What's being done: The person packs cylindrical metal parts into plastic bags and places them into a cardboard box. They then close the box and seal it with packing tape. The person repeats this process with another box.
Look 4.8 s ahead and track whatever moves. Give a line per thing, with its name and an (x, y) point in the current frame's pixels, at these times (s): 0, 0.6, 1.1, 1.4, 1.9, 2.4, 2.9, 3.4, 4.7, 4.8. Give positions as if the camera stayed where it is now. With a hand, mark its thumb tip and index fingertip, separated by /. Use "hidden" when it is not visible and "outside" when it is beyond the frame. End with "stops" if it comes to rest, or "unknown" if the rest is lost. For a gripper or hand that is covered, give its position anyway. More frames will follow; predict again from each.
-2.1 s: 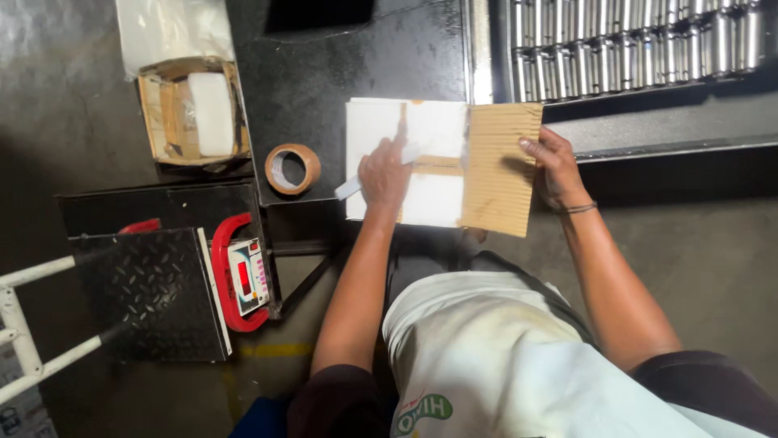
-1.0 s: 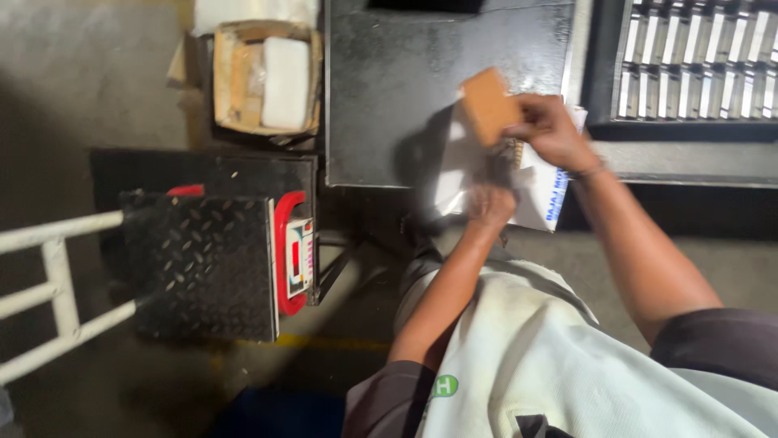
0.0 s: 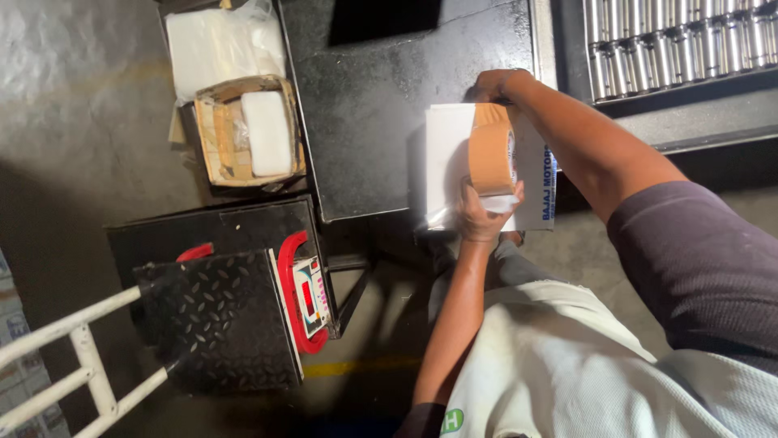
brown packing tape roll: (491, 158) (489, 243) (442, 252) (432, 265) (429, 256) (446, 265) (452, 268) (470, 265) (483, 275) (483, 268)
bunch of folded plastic bags: (480, 207) (484, 265) (436, 268) (431, 285) (424, 288) (446, 300) (452, 310) (472, 302) (479, 278) (476, 272)
left hand: (524, 187)/(485, 176) (510, 261)/(496, 249) (448, 237)/(439, 245) (444, 271)/(437, 271) (442, 276)/(432, 266) (454, 285)/(447, 278) (461, 285)/(449, 287) (484, 283)/(466, 283) (495, 259)/(487, 261) (493, 225)/(482, 231)
right hand: (465, 113)/(468, 104) (439, 122)/(454, 106) (439, 121)/(448, 112) (430, 137)/(436, 99) (478, 252)/(469, 233) (474, 277)/(467, 244) (485, 271)/(479, 251) (500, 239)/(494, 239) (444, 97)/(444, 68) (438, 122)/(441, 91)

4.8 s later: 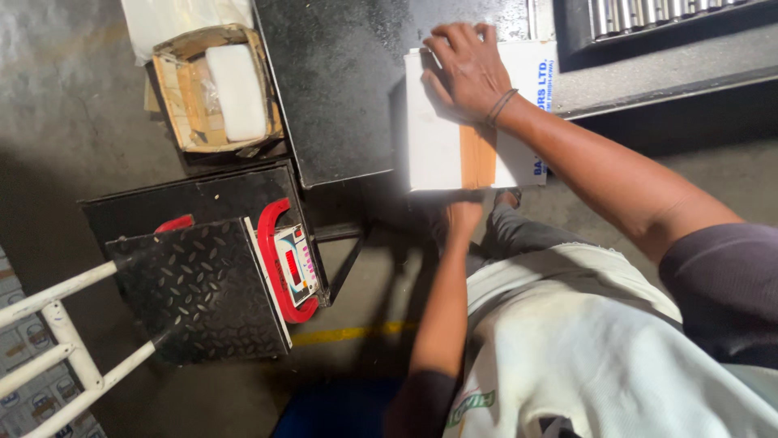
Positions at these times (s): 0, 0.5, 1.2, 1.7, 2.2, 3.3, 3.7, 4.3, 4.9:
white printed cardboard box: (478, 119) (478, 119) (478, 119) (478, 120) (499, 119) (247, 249) (245, 243) (405, 264) (724, 318)
brown packing tape roll: (473, 231) (473, 201) (438, 213) (343, 148) stops
bunch of folded plastic bags: (467, 235) (452, 209) (386, 252) (421, 205) (451, 200) (290, 285) (232, 315) (487, 276) (754, 234)
left hand: (485, 186)/(474, 192) (477, 195)/(470, 192) (397, 248)/(394, 245) (419, 181)/(422, 174) (461, 202)/(463, 201) (266, 325)/(262, 322) (229, 302)/(212, 304) (439, 279)/(435, 273) (740, 253)/(717, 253)
right hand: (421, 71)/(422, 33) (471, 192)/(481, 197) (426, 218)/(432, 203) (464, 107)/(466, 90) (520, 18)/(517, 30) (226, 143)/(223, 142) (211, 186)/(215, 179) (318, 272)/(329, 277) (705, 383)/(716, 376)

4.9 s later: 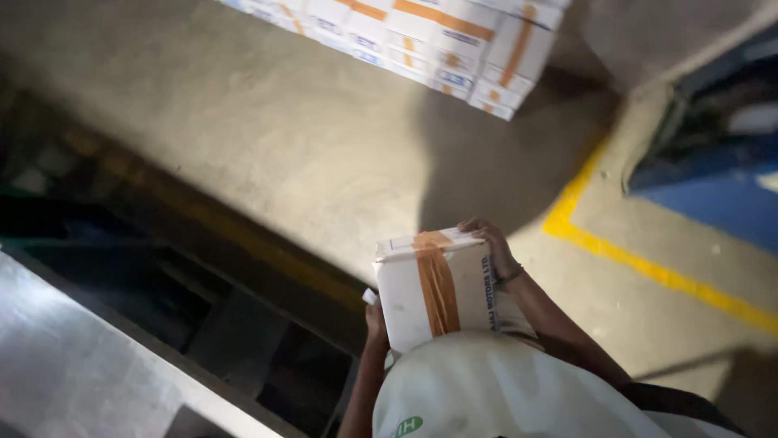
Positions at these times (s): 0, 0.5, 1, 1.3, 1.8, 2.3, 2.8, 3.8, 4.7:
white printed cardboard box: (435, 288) (351, 165) (290, 61) outside outside hidden hidden hidden hidden
bunch of folded plastic bags: (370, 297) (327, 237) (354, 182) (372, 148) (395, 100) (567, 214) (596, 306) outside outside
left hand: (384, 287)/(394, 289) (339, 218)/(346, 220) (305, 135)/(314, 140) (370, 19)/(371, 27) (388, 84)/(395, 97) (540, 215)/(543, 209) (561, 255)/(560, 252) outside outside
right hand: (476, 230)/(463, 226) (356, 106)/(345, 119) (295, 35)/(289, 44) outside (354, 33)/(355, 40) (417, 151)/(416, 153) (402, 256)/(402, 249) outside outside

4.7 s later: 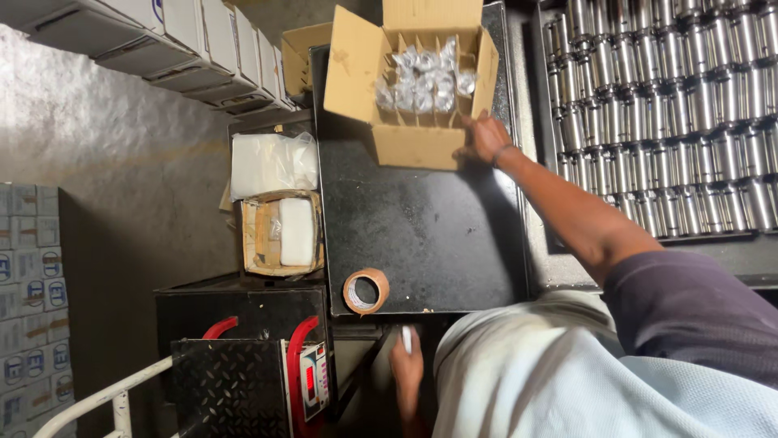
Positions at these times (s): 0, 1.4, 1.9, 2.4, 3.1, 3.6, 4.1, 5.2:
cardboard box with dividers and bagged parts: (419, 85) (495, 230) stops
bunch of folded plastic bags: (407, 341) (446, 284) (458, 270) (459, 267) (475, 301) (489, 280) (512, 256) (451, 302)
clear plastic bag: hidden hidden hidden hidden hidden (543, 265) (542, 251) (502, 266)
bagged steel cylinder: hidden (521, 208) (512, 208) (543, 234) stops
left hand: (411, 323)/(410, 323) (486, 272)/(470, 273) (469, 270)/(464, 261) (470, 266)/(462, 258) (471, 282)/(482, 269) (508, 255)/(508, 246) (527, 255)/(517, 252) (468, 271)/(457, 259)
right hand: (447, 157)/(454, 108) (552, 238)/(548, 217) (490, 213)/(509, 198) (536, 251)/(544, 245) (538, 258)/(543, 257) (548, 254)/(544, 256) (658, 190)/(695, 167) (520, 300)/(527, 276)

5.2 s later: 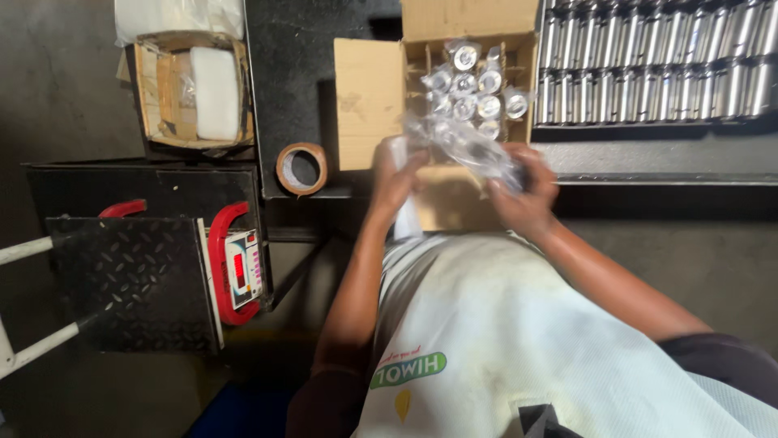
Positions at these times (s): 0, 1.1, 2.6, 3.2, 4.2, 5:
bunch of folded plastic bags: (401, 189) (480, 137) (407, 183) (439, 166) (535, 146) (499, 132)
steel cylinder: hidden (531, 139) (429, 147) hidden hidden hidden
left hand: (424, 154)/(412, 142) (485, 149)/(473, 145) (405, 152)/(414, 154) (430, 141)/(434, 128) (554, 142)/(553, 142) (510, 143)/(510, 132)
right hand: (478, 181)/(490, 152) (545, 142)/(570, 102) (435, 157)/(430, 136) (446, 162)/(450, 154) (543, 167)/(535, 131) (559, 169)/(550, 157)

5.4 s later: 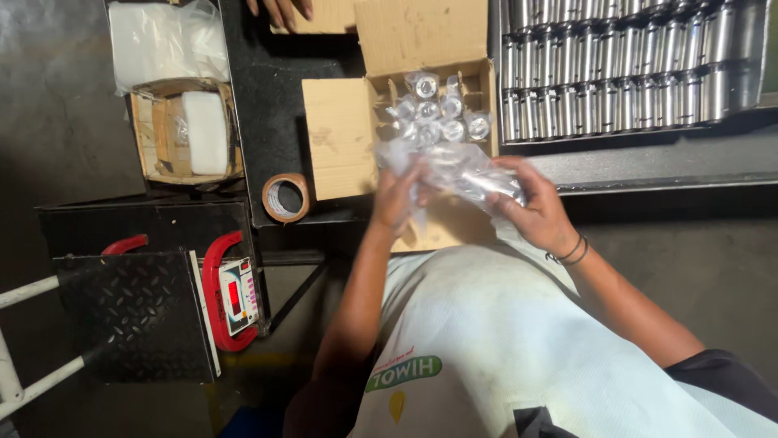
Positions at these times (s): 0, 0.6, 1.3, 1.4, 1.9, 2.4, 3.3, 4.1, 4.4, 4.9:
bunch of folded plastic bags: (399, 170) (393, 183) (458, 165) (472, 177) (416, 149) (454, 146) (440, 192) hidden hidden hidden
clear plastic bag: (456, 173) (441, 163) hidden hidden hidden hidden hidden hidden hidden hidden
steel cylinder: (489, 184) (443, 166) hidden hidden hidden hidden hidden hidden hidden hidden
steel cylinder: hidden hidden hidden hidden hidden (528, 100) (453, 195) (417, 127) hidden hidden
left hand: (417, 159)/(424, 161) (395, 163)/(398, 157) (455, 165)/(450, 177) (481, 167)/(486, 187) (410, 164)/(400, 183) (446, 155)/(441, 170) (181, 156)/(135, 147) (331, 200)/(335, 197) (223, 137)/(213, 132) (239, 141)/(207, 135)
right hand: (491, 191)/(488, 166) (434, 169)/(442, 163) (465, 190)/(471, 149) (475, 173)/(464, 147) (612, 13)/outside (552, 98)/(535, 110) (457, 199)/(447, 188) (407, 138)/(402, 122) (415, 164)/(409, 143) (432, 187)/(426, 161)

